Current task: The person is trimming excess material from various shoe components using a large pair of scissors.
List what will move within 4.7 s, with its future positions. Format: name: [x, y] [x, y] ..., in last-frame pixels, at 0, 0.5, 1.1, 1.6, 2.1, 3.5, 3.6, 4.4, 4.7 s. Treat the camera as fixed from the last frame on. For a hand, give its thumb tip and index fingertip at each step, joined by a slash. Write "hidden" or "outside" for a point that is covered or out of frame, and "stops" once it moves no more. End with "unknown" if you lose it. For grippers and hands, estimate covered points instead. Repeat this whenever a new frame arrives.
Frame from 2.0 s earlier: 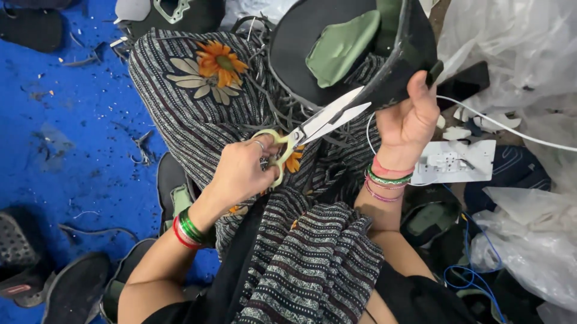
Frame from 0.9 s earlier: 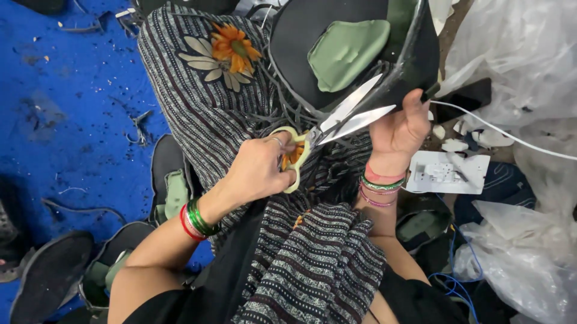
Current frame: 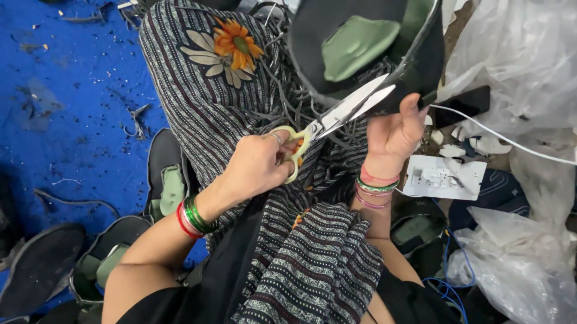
large scissors with pale yellow handles: [316, 130] [316, 126] [318, 92] [291, 106] [318, 107] [336, 128] [337, 128] [339, 140] [331, 143]
black shoe upper with green tongue: [365, 50] [364, 47] [400, 23] [416, 30] [440, 40] [376, 26] [376, 27] [369, 26] [434, 40]
left hand: [290, 163]/[289, 144] [291, 164]/[291, 143] [290, 135]/[293, 119] [299, 151]/[298, 147] [322, 155]/[315, 155] [326, 178]/[299, 120] [327, 179]/[299, 121] [333, 184]/[330, 163] [329, 189]/[324, 165]
right hand: [412, 98]/[425, 67] [389, 103]/[414, 66] [399, 73]/[408, 57] unknown

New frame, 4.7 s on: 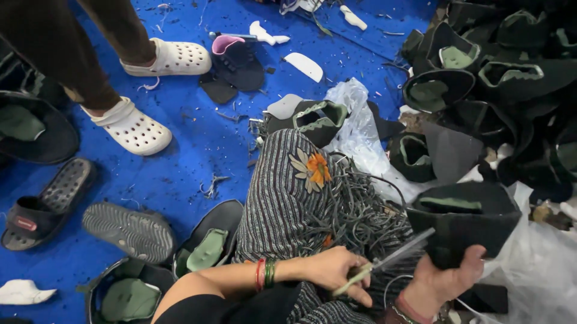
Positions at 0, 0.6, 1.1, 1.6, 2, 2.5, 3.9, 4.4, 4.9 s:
large scissors with pale yellow handles: [375, 265] [348, 228] [330, 245] [340, 259] [336, 241] [339, 236] [338, 224] [341, 219] [342, 225]
black shoe upper with green tongue: [464, 221] [493, 226] [412, 201] [406, 202] [407, 202] [390, 199] [403, 202] [406, 195] [408, 199]
left hand: [364, 304]/[360, 285] [357, 269]/[356, 276] [326, 281]/[315, 276] [334, 288]/[320, 276] [332, 268]/[315, 255] [328, 255]/[312, 246] [331, 246]/[313, 242] [337, 245]/[318, 238] [338, 249]/[322, 241]
right hand: [483, 251]/[479, 226] [512, 251]/[514, 234] [451, 245]/[452, 237] [422, 250]/[420, 231] [401, 238]/[411, 226] [423, 252]/[404, 215] [378, 226]/[391, 211] [372, 224]/[383, 210] [377, 226]/[394, 212]

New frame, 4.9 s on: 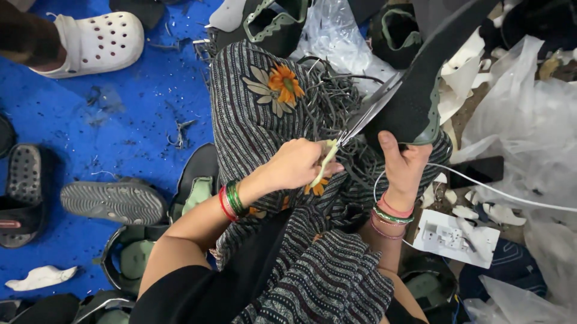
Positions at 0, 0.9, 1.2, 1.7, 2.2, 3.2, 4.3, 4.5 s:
large scissors with pale yellow handles: [342, 140] [331, 161] [330, 124] [350, 131] [299, 96] [357, 174] [350, 158] [341, 160]
black shoe upper with green tongue: [417, 86] [403, 107] [396, 112] [376, 109] [381, 110] [418, 126] [403, 124] [414, 122]
left hand: [342, 168]/[324, 162] [330, 191]/[319, 188] [353, 168]/[345, 151] [366, 151]/[350, 147] [359, 121]/[349, 106] [363, 213]/[361, 200] [354, 196]/[356, 183] [347, 196]/[344, 198]
right hand: [382, 131]/[400, 108] [442, 164]/[430, 138] [433, 149]/[418, 126] [381, 146]/[390, 114] [379, 154]/[385, 136] [432, 123]/[453, 100] [391, 137]/[422, 106] [391, 135]/[429, 105]

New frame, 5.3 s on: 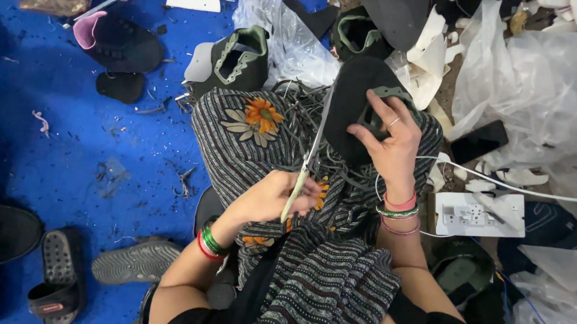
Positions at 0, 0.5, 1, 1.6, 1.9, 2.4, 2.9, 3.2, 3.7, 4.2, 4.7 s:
large scissors with pale yellow handles: [307, 163] [295, 160] [266, 132] [305, 106] [315, 105] [256, 102] [266, 113] [271, 134] [285, 131] [298, 132] [301, 134]
black shoe upper with green tongue: [368, 110] [370, 107] [384, 114] [350, 145] [362, 140] [338, 104] [371, 77] [370, 64] [370, 71] [357, 71] [357, 71]
left hand: [311, 201]/[317, 195] [302, 199]/[308, 201] [297, 166]/[298, 165] [306, 105]/[312, 84] [326, 117]/[314, 79] [292, 129]/[289, 129] [275, 144]/[250, 133] [252, 155]/[249, 126] [250, 141]/[255, 129] [264, 147]/[269, 131] [268, 150]/[273, 137]
right hand: [348, 131]/[372, 93] [351, 127]/[375, 92] [381, 120]/[387, 92] [387, 121]/[372, 116] [378, 111]/[362, 102] [417, 110]/[381, 83] [407, 102]/[393, 74] [415, 82]/[406, 57] [410, 94]/[405, 68] [390, 101]/[394, 73] [407, 97]/[399, 72]

